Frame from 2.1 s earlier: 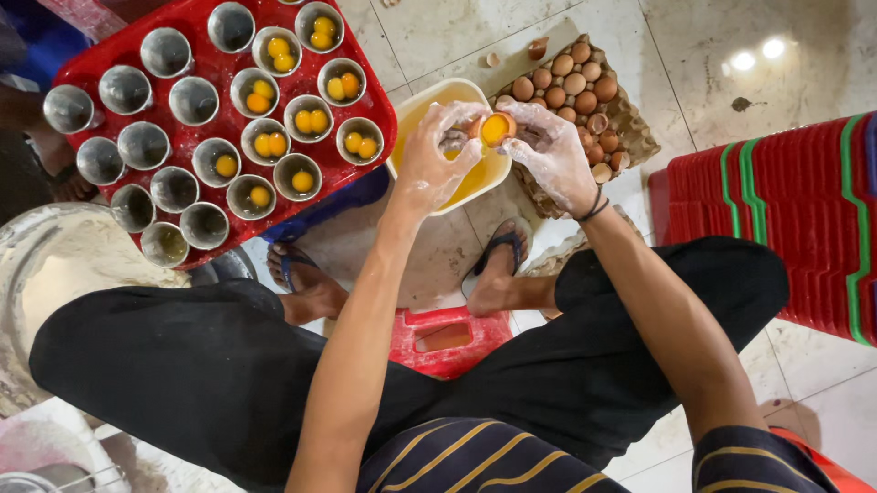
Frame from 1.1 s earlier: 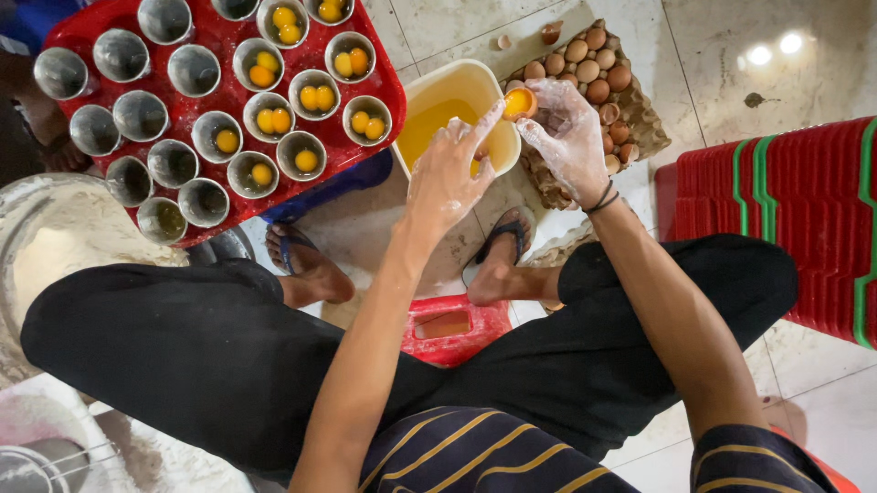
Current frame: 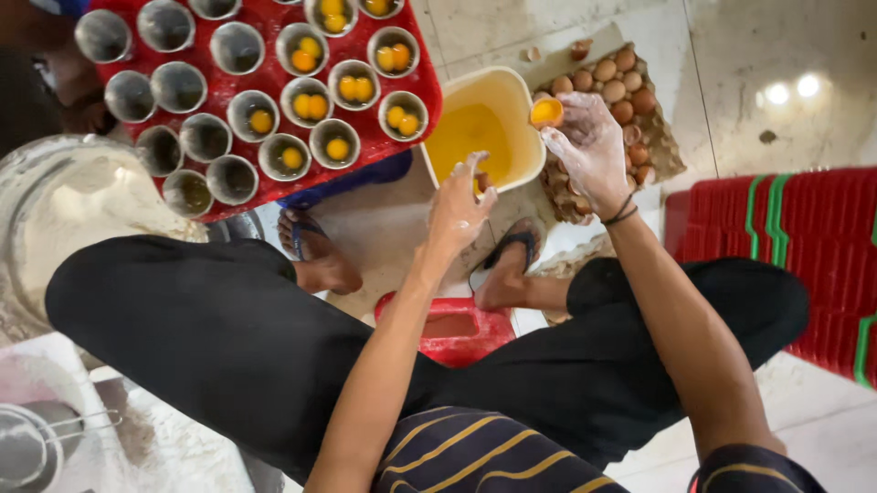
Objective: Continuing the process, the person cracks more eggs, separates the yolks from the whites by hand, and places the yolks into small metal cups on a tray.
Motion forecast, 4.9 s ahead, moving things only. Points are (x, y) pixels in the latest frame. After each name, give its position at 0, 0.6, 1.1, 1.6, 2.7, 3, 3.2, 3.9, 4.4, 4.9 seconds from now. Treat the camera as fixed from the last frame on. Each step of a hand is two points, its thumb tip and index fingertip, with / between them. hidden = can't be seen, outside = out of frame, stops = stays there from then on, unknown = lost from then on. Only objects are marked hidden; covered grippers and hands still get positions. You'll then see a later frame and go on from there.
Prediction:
brown egg: (547, 111) (241, 47) (225, 26) (502, 111) hidden hidden hidden hidden hidden hidden
brown egg: (643, 100) hidden hidden hidden (638, 112) (621, 105) (554, 149) (533, 153) (534, 134) (541, 131)
left hand: (489, 190)/(486, 154) (493, 192)/(487, 187) (465, 184)/(462, 159) (490, 120)/(473, 95) (472, 177)/(481, 162) (464, 180)/(472, 164) (469, 178)/(474, 163) (507, 171)/(512, 128) (531, 154)/(520, 107) (536, 149)/(527, 115)
right hand: (541, 131)/(558, 101) (250, 68)/(237, 31) (233, 38)/(221, 7) (499, 126)/(509, 95) (629, 125)/(649, 103) (609, 117)/(612, 91) (541, 168)/(552, 132) (539, 146)/(532, 138) (552, 117)/(537, 118) (541, 142)/(547, 114)

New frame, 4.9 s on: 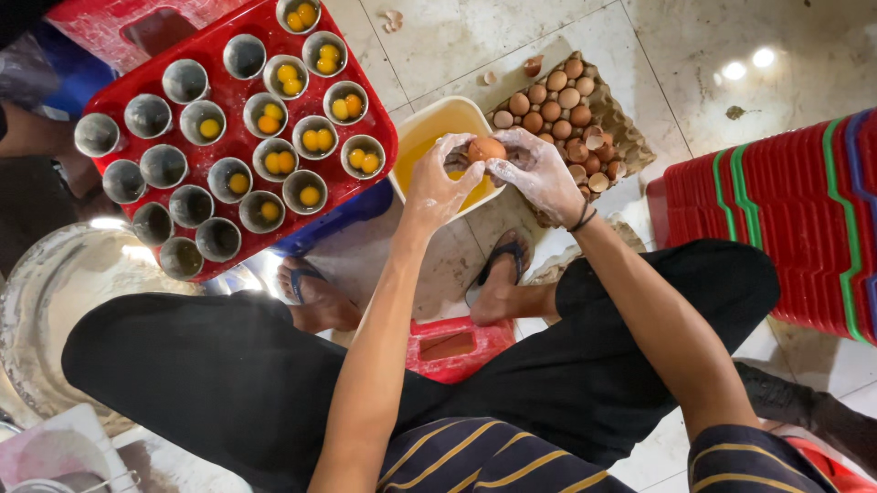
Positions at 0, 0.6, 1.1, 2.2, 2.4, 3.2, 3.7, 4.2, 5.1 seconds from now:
brown egg: (485, 151) (483, 154) (487, 148) (485, 162) (482, 165) (490, 149) (489, 149) (426, 127) (185, 75)
left hand: (485, 167)/(472, 138) (480, 168)/(468, 145) (483, 160)/(467, 129) (472, 205)/(463, 156) (475, 204)/(462, 157) (479, 200)/(460, 152) (476, 200)/(453, 142) (454, 211)/(433, 174) (423, 197)/(417, 183)
right hand: (489, 160)/(491, 134) (486, 160)/(489, 136) (493, 153)/(494, 137) (499, 149)/(489, 147) (494, 148)/(486, 139) (479, 173)/(487, 126) (489, 152)/(491, 134) (426, 138)/(425, 103) (195, 95)/(167, 61)

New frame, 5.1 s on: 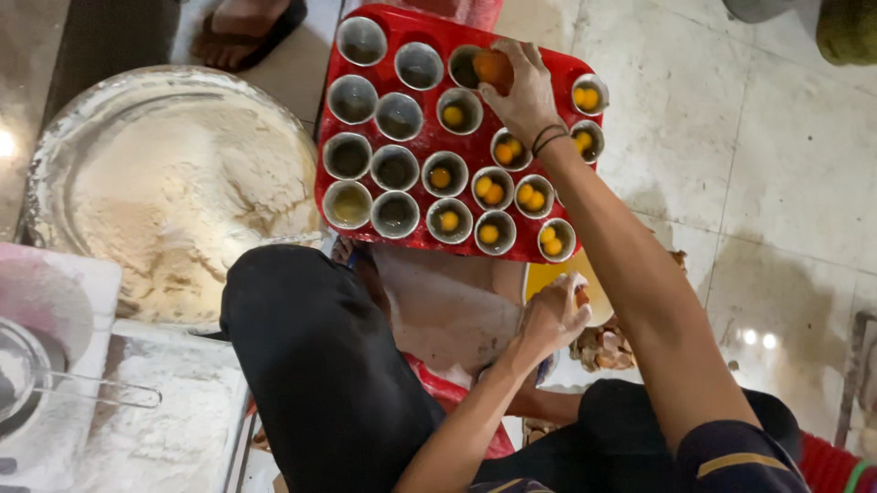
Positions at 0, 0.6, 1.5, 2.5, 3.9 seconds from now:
brown egg: (493, 67) (626, 118) hidden hidden hidden
brown egg: (668, 300) (668, 300) (668, 300) hidden (619, 315)
left hand: (586, 306)/(582, 288) (599, 268)/(598, 248) (606, 324)/(622, 304) (559, 290)/(571, 271) (579, 305)/(589, 290)
right hand: (481, 85)/(493, 48) (606, 132)/(628, 110) (668, 325)/(684, 322) (640, 289)/(645, 270) (600, 317)/(614, 298)

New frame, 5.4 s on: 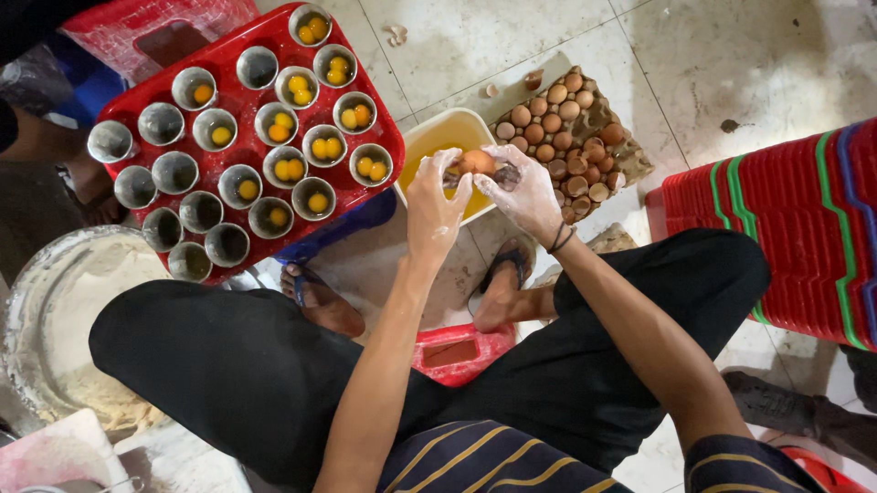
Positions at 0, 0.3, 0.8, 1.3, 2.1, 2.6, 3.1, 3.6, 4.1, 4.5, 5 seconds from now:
brown egg: (476, 163) (475, 165) (473, 168) (471, 164) (474, 168) (488, 156) (500, 148) (422, 148) (218, 191) (217, 178) (436, 128)
left hand: (467, 176)/(458, 150) (462, 173)/(458, 155) (452, 166)/(453, 147) (465, 173)/(458, 157) (452, 166)/(455, 155) (434, 182)/(436, 174) (441, 187)/(443, 182) (439, 196)/(440, 191) (454, 210)/(458, 214) (431, 199)/(434, 185) (418, 131)/(410, 124)
right hand: (475, 178)/(486, 147) (474, 177)/(483, 149) (477, 176)/(483, 151) (475, 174)/(483, 151) (477, 174)/(482, 149) (486, 164)/(494, 135) (498, 159)/(508, 125) (438, 143)/(434, 126) (229, 190)/(235, 174) (233, 189)/(224, 161) (456, 127)/(460, 117)

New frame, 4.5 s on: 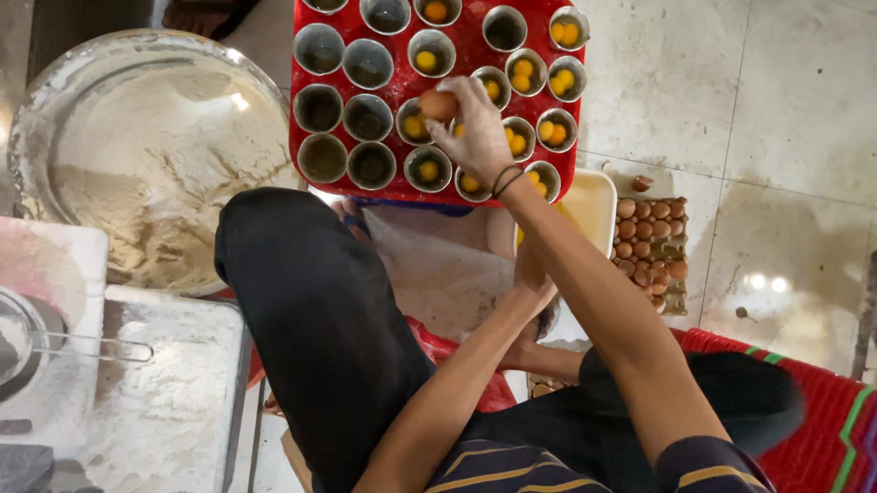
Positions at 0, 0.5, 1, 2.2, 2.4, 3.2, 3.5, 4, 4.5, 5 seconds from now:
brown egg: (437, 104) (628, 194) (715, 253) (709, 266) (719, 266) (675, 254) hidden hidden hidden hidden
brown egg: (642, 244) (642, 244) (642, 244) (642, 244) (642, 244) (642, 244) (642, 244) (653, 248) (604, 266) (598, 260)
left hand: (539, 229)/(547, 219) (625, 187)/(618, 176) (744, 243)/(747, 235) (722, 270)/(761, 241) (751, 272)/(783, 251) (583, 263)/(593, 235) (561, 251)/(569, 221) (561, 247)/(566, 218) (564, 249)/(570, 225) (569, 252)/(581, 239)
right hand: (430, 120)/(443, 90) (644, 201)/(649, 194) (709, 257)/(705, 245) (740, 264)/(718, 263) (744, 270)/(731, 265) (683, 253)/(680, 254) (652, 249)/(665, 247) (665, 247)/(659, 238) (592, 266)/(604, 248) (590, 266)/(591, 258)

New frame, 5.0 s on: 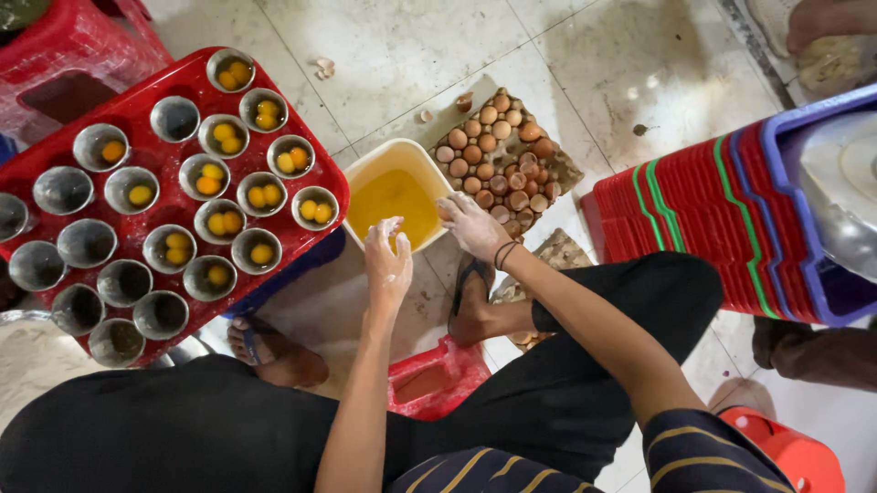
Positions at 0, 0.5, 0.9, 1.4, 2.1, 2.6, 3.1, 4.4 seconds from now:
brown egg: (449, 210) (454, 213) (452, 212) (456, 214) (429, 194) (422, 175) (427, 168) (431, 161)
left hand: (400, 235)/(401, 216) (397, 237)/(398, 223) (397, 238)/(399, 225) (401, 236)/(403, 222) (425, 208)/(418, 183) (415, 188)/(407, 166) (411, 178)/(402, 146) (420, 210)/(411, 171)
right hand: (447, 221)/(445, 212) (451, 220)/(445, 221) (449, 222)/(443, 215) (455, 223)/(440, 214) (428, 178)/(428, 176) (421, 194)/(418, 159) (428, 176)/(427, 141) (429, 176)/(434, 139)

